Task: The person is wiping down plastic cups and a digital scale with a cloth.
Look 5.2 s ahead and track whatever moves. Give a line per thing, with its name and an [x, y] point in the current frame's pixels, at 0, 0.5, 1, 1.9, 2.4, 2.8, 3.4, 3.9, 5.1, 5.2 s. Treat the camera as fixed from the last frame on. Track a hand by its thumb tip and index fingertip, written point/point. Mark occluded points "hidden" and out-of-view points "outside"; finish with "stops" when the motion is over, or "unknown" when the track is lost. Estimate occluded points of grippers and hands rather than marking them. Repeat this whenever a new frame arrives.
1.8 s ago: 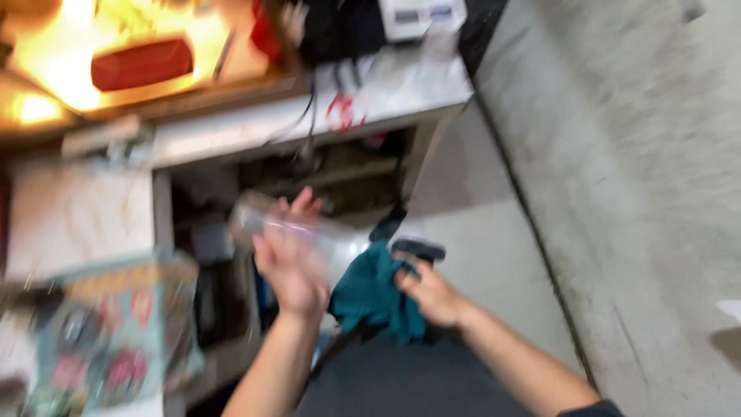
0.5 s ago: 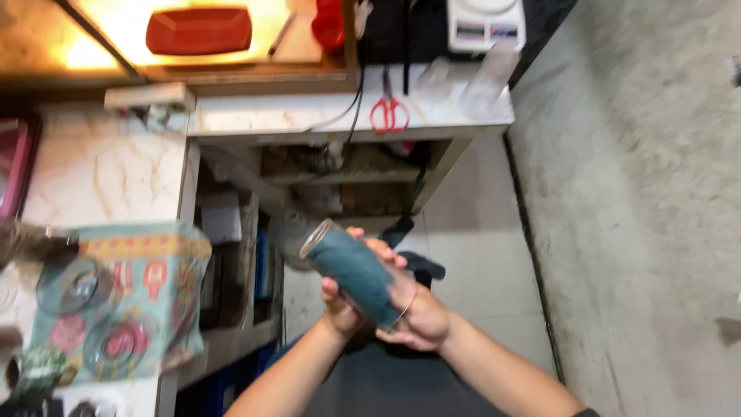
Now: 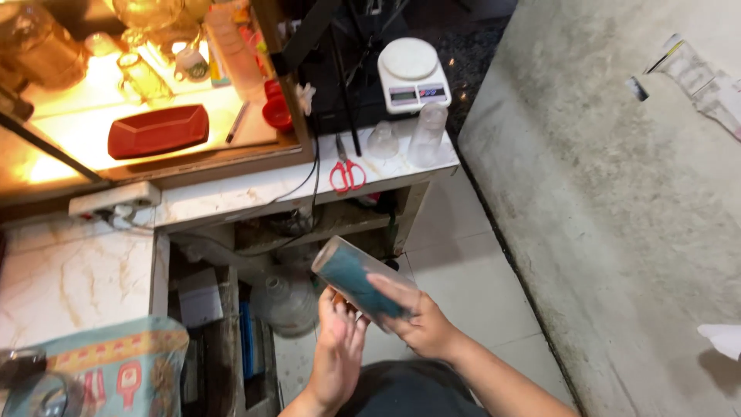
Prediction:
teal cloth: [359, 284] [367, 264] [475, 221] [488, 224] [479, 219] [483, 222] [481, 227] [469, 221] [304, 369] outside
white digital scale: [413, 76] [413, 76] [413, 76] [413, 76] [413, 76] [401, 80] [392, 49] [348, 101] [257, 387] [237, 406]
clear plastic cup: [364, 281] [378, 266] [380, 139] [418, 110] stops
left hand: [338, 323]/[342, 276] [392, 278]/[386, 252] [413, 151]/[383, 124] [423, 136]/[383, 116] [397, 113]/[385, 105] [378, 102]/[357, 99] [366, 77]/[352, 65] [345, 167]/[325, 148] outside/[290, 394] outside/[281, 404]
right hand: [384, 319]/[371, 280] [401, 293]/[379, 282] [498, 234]/[494, 212] [516, 223]/[500, 206] [507, 217]/[490, 202] [511, 222]/[494, 206] [510, 229]/[493, 212] [500, 226]/[477, 201] [327, 401]/[318, 379] outside

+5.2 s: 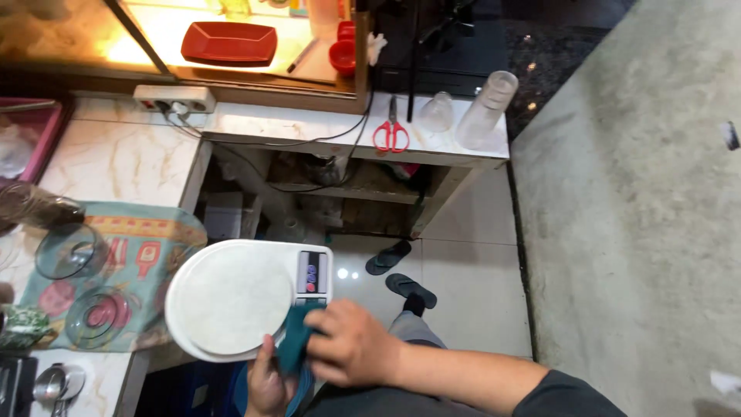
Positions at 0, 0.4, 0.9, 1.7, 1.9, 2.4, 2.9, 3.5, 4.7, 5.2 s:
teal cloth: [296, 334] [323, 281] [222, 323] [259, 328] [284, 282] [304, 287] [359, 277] [320, 261] [325, 299] [255, 342]
white digital scale: [247, 301] [264, 309] [247, 356] [278, 343] [284, 330] [323, 329] [313, 301] [293, 296] [259, 281] [213, 287]
left hand: [270, 339]/[282, 317] [296, 356]/[294, 332] [302, 382]/[289, 352] [291, 352]/[287, 327] [295, 344]/[291, 319] [323, 329]/[322, 309] [310, 330]/[312, 319] [309, 322]/[303, 296] [303, 333]/[272, 294] [291, 338]/[272, 315]
right hand: [317, 353]/[313, 334] [325, 292]/[319, 281] [243, 343]/[218, 329] [266, 319]/[258, 305] [285, 281]/[278, 269] [308, 288]/[301, 273] [345, 257]/[341, 260] [315, 249]/[307, 242] [327, 292]/[317, 298] [271, 347]/[271, 332]

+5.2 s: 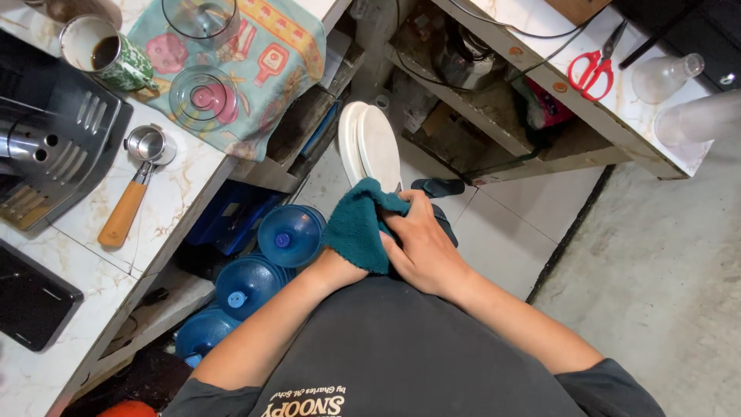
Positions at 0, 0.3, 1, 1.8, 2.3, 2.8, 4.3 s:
teal cloth: [361, 226] [350, 232] [503, 120] [582, 68] [584, 54] [544, 104] [682, 201]
white digital scale: [370, 153] [370, 164] [366, 36] outside outside outside outside
left hand: [392, 242]/[386, 210] [382, 248]/[378, 213] [365, 96]/[352, 53] outside outside [441, 10]/outside outside
right hand: [379, 242]/[378, 225] [363, 244]/[367, 224] [527, 135]/[518, 128] [576, 35]/[549, 29] [576, 28]/[572, 8] [555, 108]/[540, 100] [667, 174]/[631, 167]

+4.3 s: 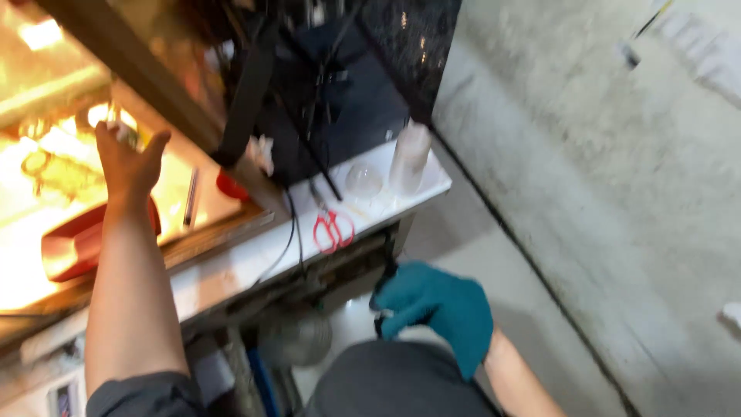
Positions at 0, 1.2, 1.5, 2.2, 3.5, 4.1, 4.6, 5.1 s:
teal cloth: [440, 307] [430, 255] [300, 279] [265, 287] [350, 280] [343, 268] [343, 277] [357, 276]
clear plastic cup: hidden [74, 216] [177, 319] [181, 343] [132, 287] stops
clear plastic cup: hidden [96, 210] [201, 318] [203, 339] [249, 288] [134, 305] [179, 260] [179, 261]
clear plastic cup: hidden [113, 204] [217, 313] [219, 334] [267, 283] [295, 239] [298, 247] [270, 279]
clear plastic cup: hidden [133, 197] [230, 306] [233, 326] [280, 276] [309, 239] [309, 246] [286, 276]
left hand: [165, 136]/[108, 120] [130, 211]/[100, 199] [192, 330]/[211, 287] [202, 344]/[216, 314] [265, 290]/[238, 258] [150, 292]/[116, 298] [210, 249]/[146, 263] [282, 285]/[255, 255]
right hand: [405, 329]/[390, 323] [393, 255]/[387, 241] [305, 316]/[272, 256] [263, 342]/[233, 290] [314, 277]/[294, 265] [324, 255]/[317, 225] [326, 260]/[315, 238] [317, 272]/[299, 270]

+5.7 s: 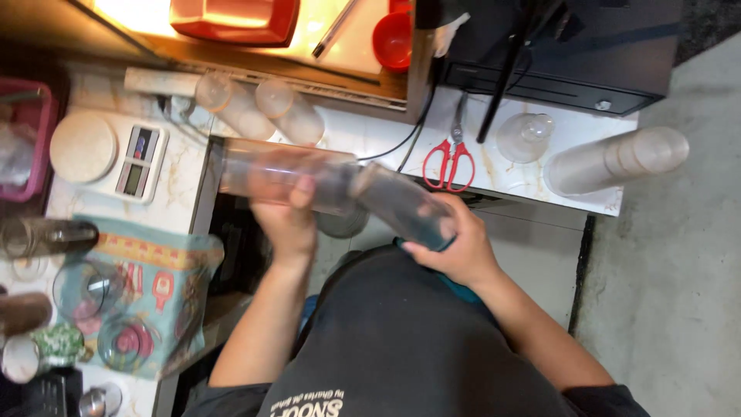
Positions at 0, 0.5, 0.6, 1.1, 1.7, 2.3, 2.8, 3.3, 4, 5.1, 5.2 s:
teal cloth: [454, 285] [491, 314] [491, 316] [474, 327] [410, 395] [414, 400] outside outside outside outside outside
clear plastic cup: [289, 177] [368, 114] [366, 117] [351, 150] stops
clear plastic cup: [403, 206] [448, 236] [454, 235] [448, 244] [326, 313] [318, 368] outside outside outside outside outside
left hand: [326, 185]/[306, 157] [394, 132]/[351, 91] [389, 133]/[345, 93] [379, 207]/[327, 154] [324, 348]/[347, 291] [306, 393]/[329, 336] outside outside outside outside outside
right hand: [410, 248]/[426, 200] [459, 279]/[463, 230] [463, 280]/[465, 232] [454, 294]/[460, 245] [397, 368]/[404, 353] [433, 398]/[415, 388] outside outside outside outside outside

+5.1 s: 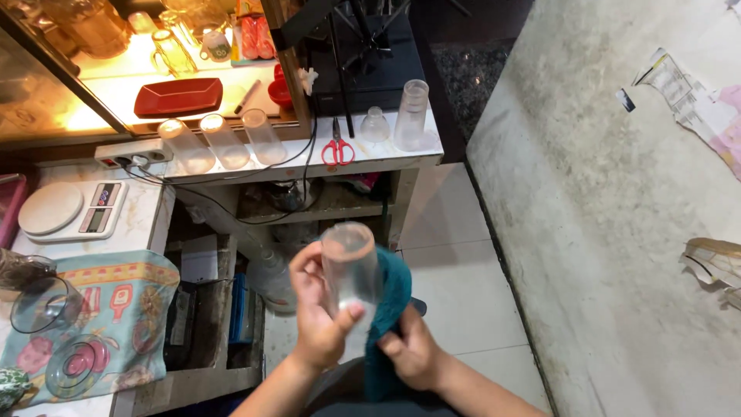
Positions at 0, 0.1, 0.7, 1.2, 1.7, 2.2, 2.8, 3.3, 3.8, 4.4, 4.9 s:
teal cloth: [391, 303] [396, 308] [455, 332] [473, 319] [486, 334] [457, 350] [360, 282] [325, 256] [379, 218] [476, 237] [451, 273]
clear plastic cup: [352, 272] [358, 267] [431, 327] [452, 358] [476, 362] [428, 357] [326, 280] [296, 247] [338, 252] [417, 318] hidden
left hand: [361, 310]/[325, 245] [360, 293]/[329, 235] [426, 334]/[396, 263] [468, 386]/[427, 304] [473, 387]/[447, 308] [434, 375]/[413, 295] [321, 298]/[325, 252] [285, 251]/[291, 211] [334, 246]/[346, 208] [411, 269]/[428, 271] [411, 275]/[431, 278]
right hand: [384, 339]/[377, 307] [381, 349]/[377, 316] [465, 359]/[442, 318] [475, 361]/[455, 327] [495, 374]/[473, 330] [473, 371]/[436, 329] [346, 343]/[349, 284] [320, 298]/[329, 239] [365, 267]/[360, 239] [427, 273]/[422, 249] [481, 266]/[474, 259]

